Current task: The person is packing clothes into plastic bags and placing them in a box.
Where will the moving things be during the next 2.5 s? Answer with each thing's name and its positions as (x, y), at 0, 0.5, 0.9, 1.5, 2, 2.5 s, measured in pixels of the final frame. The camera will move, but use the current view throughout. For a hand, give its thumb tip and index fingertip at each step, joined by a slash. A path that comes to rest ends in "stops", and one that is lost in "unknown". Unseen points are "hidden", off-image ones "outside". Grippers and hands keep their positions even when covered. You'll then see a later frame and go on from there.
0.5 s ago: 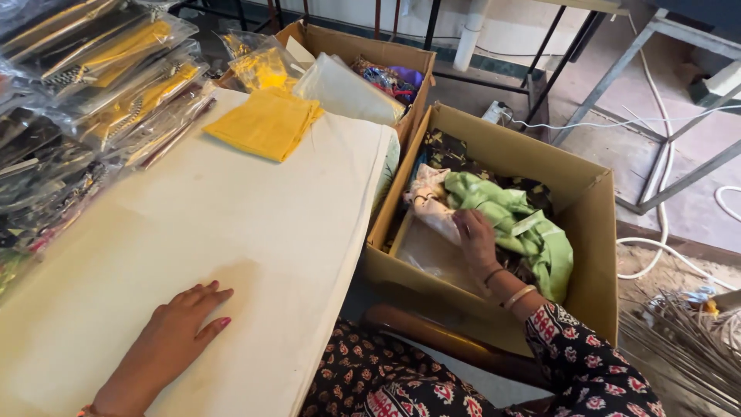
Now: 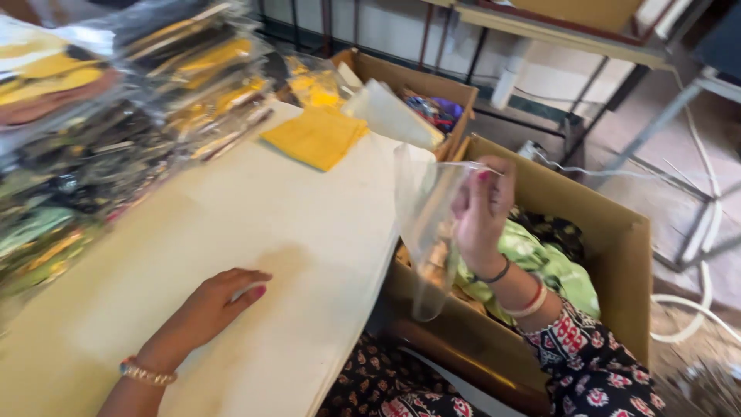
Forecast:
clear plastic bag: (431, 226) (230, 320) (228, 300) (209, 318) (202, 293) (184, 282)
left hand: (259, 294)/(266, 279) (192, 272)/(159, 231) (123, 253)/(125, 263) (112, 285)/(117, 284) (71, 265)/(65, 262) (282, 298)/(248, 277)
right hand: (475, 175)/(470, 170) (179, 210)/(168, 185) (228, 237)/(218, 217) (226, 242)/(239, 236) (234, 237)/(227, 231) (237, 222)/(244, 224)

